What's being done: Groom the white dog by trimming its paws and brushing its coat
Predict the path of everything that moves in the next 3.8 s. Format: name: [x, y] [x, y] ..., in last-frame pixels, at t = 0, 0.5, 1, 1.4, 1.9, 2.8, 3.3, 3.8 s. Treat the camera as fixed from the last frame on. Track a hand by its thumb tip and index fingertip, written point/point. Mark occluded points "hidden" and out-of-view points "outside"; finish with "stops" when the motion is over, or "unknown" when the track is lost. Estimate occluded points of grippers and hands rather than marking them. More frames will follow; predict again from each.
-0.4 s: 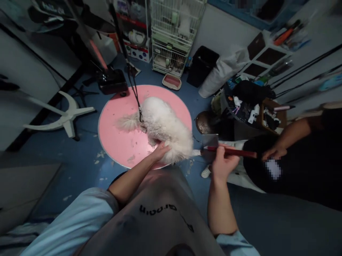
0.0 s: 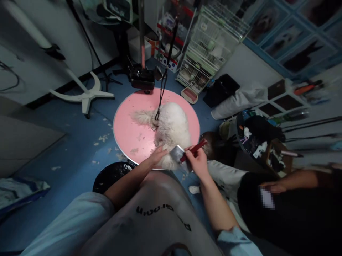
red-handled slicker brush: [186, 152] [191, 156] [203, 160] [198, 187] [170, 186] [169, 179] [172, 175] [173, 188]
fluffy white dog: [173, 131] [174, 136] [173, 143] [172, 142] [173, 135] [173, 131] [174, 131] [173, 136]
left hand: [170, 152]/[172, 149] [171, 158]/[171, 153] [170, 162]/[171, 156] [168, 160]/[169, 158] [169, 164]/[169, 163] [169, 161]/[170, 159] [173, 161]/[174, 158] [176, 165]/[177, 161]
right hand: [197, 147]/[200, 147] [197, 150]/[199, 148] [197, 157]/[198, 155] [208, 189]/[199, 180] [168, 198]/[164, 196] [165, 187]/[162, 187] [168, 184]/[166, 184] [169, 191]/[166, 193]

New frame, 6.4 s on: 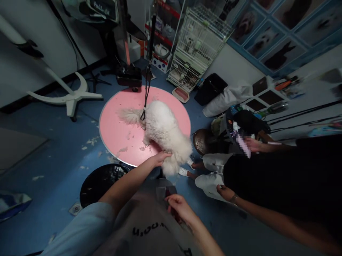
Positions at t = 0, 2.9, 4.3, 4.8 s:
red-handled slicker brush: [169, 197] [165, 142] hidden hidden
fluffy white dog: [164, 132] [174, 125] [184, 122] [184, 122]
left hand: [175, 155]/[178, 152] [150, 139]/[152, 146] [166, 171]/[164, 163] [192, 187]/[194, 185]
right hand: [171, 192]/[167, 193] [160, 139]/[158, 136] unknown

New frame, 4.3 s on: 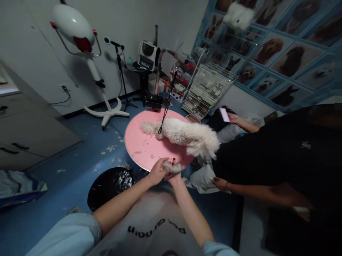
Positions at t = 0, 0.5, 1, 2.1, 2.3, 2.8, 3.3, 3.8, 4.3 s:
red-handled slicker brush: hidden hidden [209, 207] [231, 176] [212, 170] [222, 122] [188, 138] [199, 125] [189, 129]
fluffy white dog: [187, 135] [187, 135] [187, 135] [190, 124] [188, 123] [188, 128] [183, 134] [179, 140] [176, 139]
left hand: [169, 168]/[169, 162] [190, 188]/[192, 188] [202, 218]/[201, 207] [180, 125]/[182, 130] [192, 127]/[193, 130] [191, 132]/[195, 134] unknown

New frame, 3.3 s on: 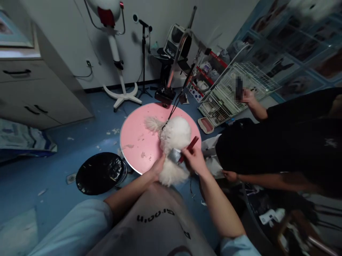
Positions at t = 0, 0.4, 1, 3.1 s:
red-handled slicker brush: [182, 153] [200, 142] [188, 142] [170, 198]
fluffy white dog: [181, 144] [173, 150] [170, 148] [171, 145]
right hand: [195, 146]/[196, 146] [188, 144]/[189, 142] [182, 143]/[183, 142] [197, 216]/[172, 193]

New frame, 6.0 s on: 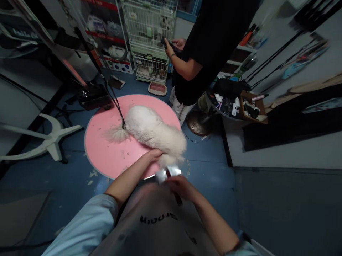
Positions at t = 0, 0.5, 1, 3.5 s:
red-handled slicker brush: [170, 179] [171, 171] [170, 164] [180, 129]
left hand: [171, 151]/[174, 151] [170, 145]/[172, 143] unknown
right hand: [169, 181]/[164, 180] [166, 176]/[164, 178] [169, 174]/[164, 174] [177, 129]/[177, 127]

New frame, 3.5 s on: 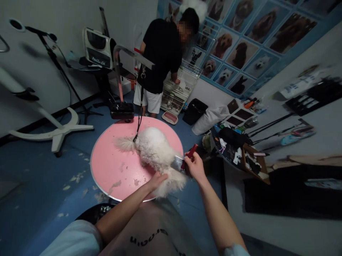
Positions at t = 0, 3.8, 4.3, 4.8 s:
red-handled slicker brush: [185, 159] [188, 135] [197, 146] [195, 157]
fluffy white dog: [157, 153] [165, 158] stops
left hand: [169, 175]/[170, 173] [180, 169]/[174, 162] unknown
right hand: [183, 159]/[183, 157] [182, 140]/[183, 138] [194, 146]/[195, 145] [208, 151]/[208, 151]

